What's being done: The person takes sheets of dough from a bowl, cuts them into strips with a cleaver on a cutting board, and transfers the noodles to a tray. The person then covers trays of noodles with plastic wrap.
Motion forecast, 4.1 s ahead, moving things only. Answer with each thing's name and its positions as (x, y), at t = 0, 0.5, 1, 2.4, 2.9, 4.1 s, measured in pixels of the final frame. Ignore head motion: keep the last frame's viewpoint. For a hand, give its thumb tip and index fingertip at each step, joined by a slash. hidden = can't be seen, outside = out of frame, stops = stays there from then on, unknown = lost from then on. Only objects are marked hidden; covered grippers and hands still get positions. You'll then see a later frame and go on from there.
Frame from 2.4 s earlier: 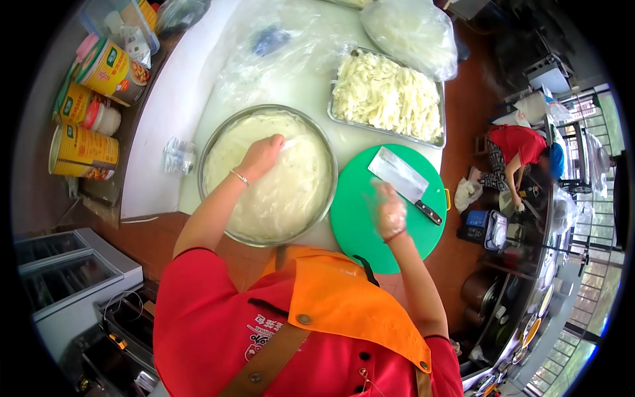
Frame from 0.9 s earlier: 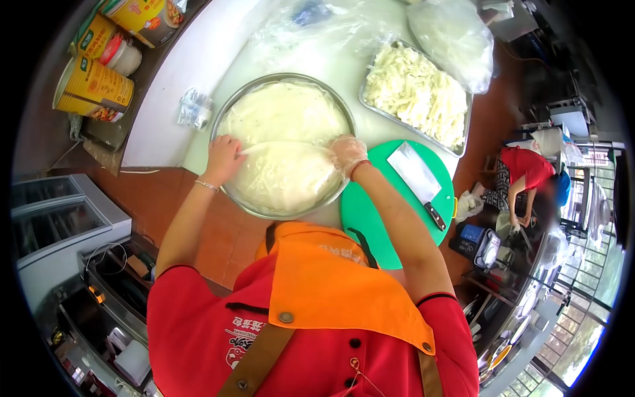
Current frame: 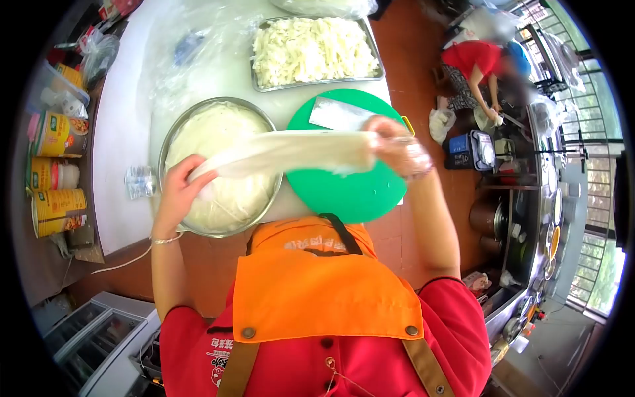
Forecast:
thin white dough sheet: (290, 152) (356, 171) (347, 159) (335, 159) stops
thin white dough sheet: (220, 189) (220, 189) (220, 189) (220, 189) (220, 189) (203, 147)
left hand: (211, 172)/(208, 173) (308, 180)/(302, 176) (289, 147)/(290, 140) (229, 110)/(231, 108) (231, 113)/(232, 110) (196, 129)/(198, 120)
right hand: (368, 141)/(369, 139) (408, 173)/(408, 173) (391, 141)/(397, 138) (352, 137)/(350, 131) (345, 145)/(347, 142) (237, 133)/(233, 133)

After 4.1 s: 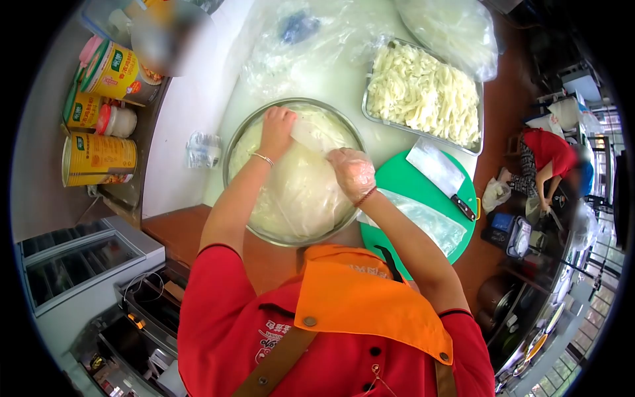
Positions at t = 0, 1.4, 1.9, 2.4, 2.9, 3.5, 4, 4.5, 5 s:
steel cleaver with black handle: (439, 172) (439, 172) (439, 172) (439, 172) (439, 172) (442, 173) (462, 216) (462, 248) (463, 252)
thin white dough sheet: (303, 169) (295, 197) (273, 207) (386, 215) (428, 236) (420, 224) stops
left hand: (288, 127)/(294, 119) (252, 173)/(249, 168) (230, 183)/(231, 179) (275, 177)/(279, 171) (377, 220)/(381, 217) (373, 178)/(379, 171) (461, 192)/(469, 190) (475, 227)/(481, 224) (478, 234)/(485, 230)
right hand: (337, 161)/(332, 158) (338, 203)/(344, 197) (300, 246)/(297, 218) (453, 249)/(448, 235) (467, 257)/(466, 255) (466, 212)/(468, 209) (461, 244)/(469, 251) (446, 274)/(448, 280) (447, 278)/(450, 284)

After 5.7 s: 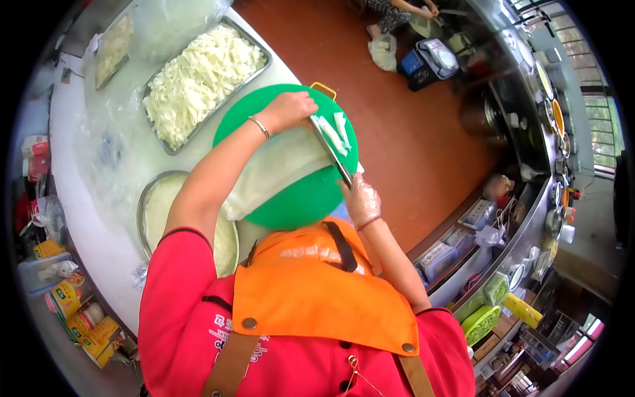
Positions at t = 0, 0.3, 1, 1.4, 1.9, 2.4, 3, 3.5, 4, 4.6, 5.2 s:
steel cleaver with black handle: (328, 146) (323, 147) (313, 155) (304, 152) (297, 157) (291, 157) (283, 163) (276, 163) (269, 175) (264, 176) (257, 180)
left hand: (309, 125)/(306, 113) (305, 128)/(301, 116) (292, 135)/(287, 122) (284, 134)/(280, 121) (275, 139)/(269, 125) (270, 143)/(264, 130) (261, 144)/(253, 131) (254, 151)/(244, 136) (250, 164)/(240, 152) (240, 167)/(231, 152) (241, 178)/(228, 165)
right hand: (340, 183)/(356, 183) (339, 187)/(353, 188) (326, 192)/(341, 191) (320, 185)/(335, 183) (315, 194)/(332, 192) (309, 191)/(325, 190) (299, 193)/(315, 192) (295, 198)/(311, 192) (290, 207)/(305, 205) (282, 209)/(297, 205) (278, 208)/(292, 203)

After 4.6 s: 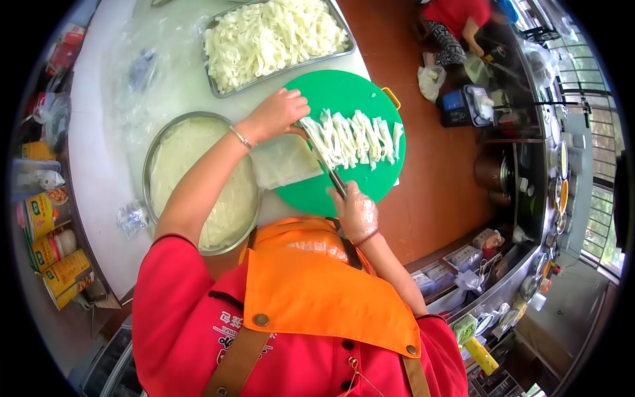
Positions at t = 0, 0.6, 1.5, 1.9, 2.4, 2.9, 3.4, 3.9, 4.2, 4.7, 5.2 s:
steel cleaver with black handle: (319, 155) (308, 156) (310, 142) (328, 139) (336, 133) (324, 94) (318, 89) stops
bunch of cut noodle strips: (354, 139) (354, 139) (354, 139) (354, 139) (354, 139) (354, 139) (341, 147) (340, 147) (331, 134) (316, 46) hidden
left hand: (301, 136)/(299, 119) (296, 147)/(289, 129) (294, 127)/(289, 93) (287, 150)/(290, 144) (313, 136)/(319, 136) (303, 149)/(302, 142) (305, 147)/(305, 147) (320, 138)/(320, 136) (325, 128)/(320, 124) (297, 29)/(294, 28) (268, 35)/(265, 22)
right hand: (330, 194)/(345, 195) (323, 191)/(336, 191) (334, 191)/(337, 194) (364, 202)/(356, 190) (369, 176)/(366, 190) (373, 109)/(383, 103) (392, 130)/(406, 129) (364, 137)/(380, 136) (328, 135)/(339, 131) (299, 19)/(313, 19) (317, 17)/(320, 4)

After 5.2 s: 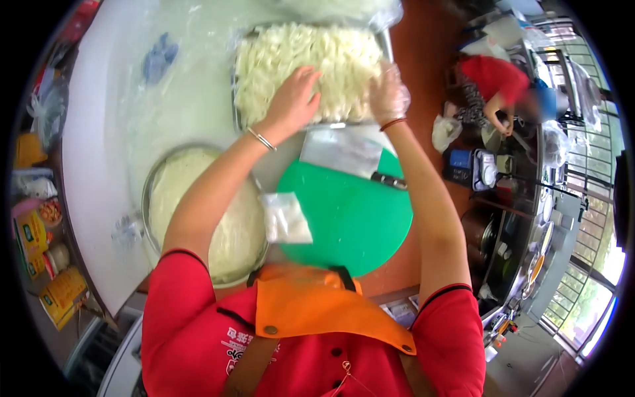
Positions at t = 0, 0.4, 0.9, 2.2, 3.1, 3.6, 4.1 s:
steel cleaver with black handle: (346, 157) (346, 157) (346, 157) (364, 219) (362, 225) (361, 232) (348, 235)
thin white dough sheet: (287, 218) (287, 225) (289, 228) (351, 266) stops
left hand: (318, 92)/(319, 73) (282, 209)/(279, 193) (282, 219)/(281, 212) (342, 241)/(361, 233) (348, 207)/(349, 200) (343, 213)/(346, 206) (338, 218)/(338, 210)
right hand: (375, 80)/(384, 65) (314, 230)/(320, 214) (294, 227)/(300, 213) (377, 252)/(387, 253) (372, 257)/(381, 259) (370, 264)/(384, 265) (358, 264)/(371, 266)

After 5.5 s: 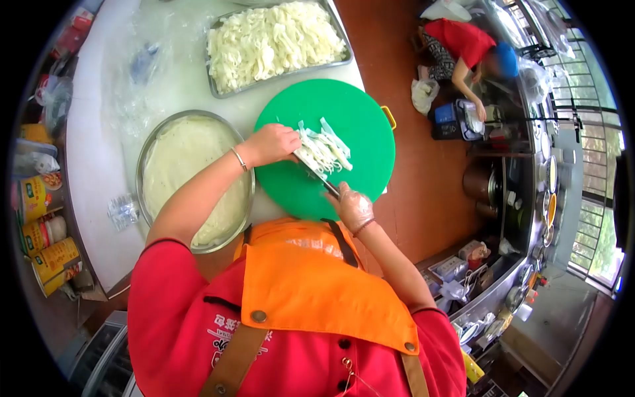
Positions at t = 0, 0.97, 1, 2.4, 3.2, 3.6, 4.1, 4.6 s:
steel cleaver with black handle: (311, 170) (338, 154) (334, 155) (289, 70) (311, 140) (307, 140) stops
left hand: (294, 155)/(290, 143) (324, 161)/(300, 134) (325, 160)/(301, 134) (205, 20)/(234, 22) (240, 103)/(239, 102) (239, 110)/(239, 111) (227, 58)/(231, 45) (137, 67)/(136, 69)
right hand: (327, 195)/(342, 193) (351, 194)/(349, 204) (345, 195)/(344, 205) (307, 110)/(309, 127) (334, 184)/(347, 178) (331, 183)/(342, 179) (332, 174)/(344, 164) (342, 170)/(348, 159)

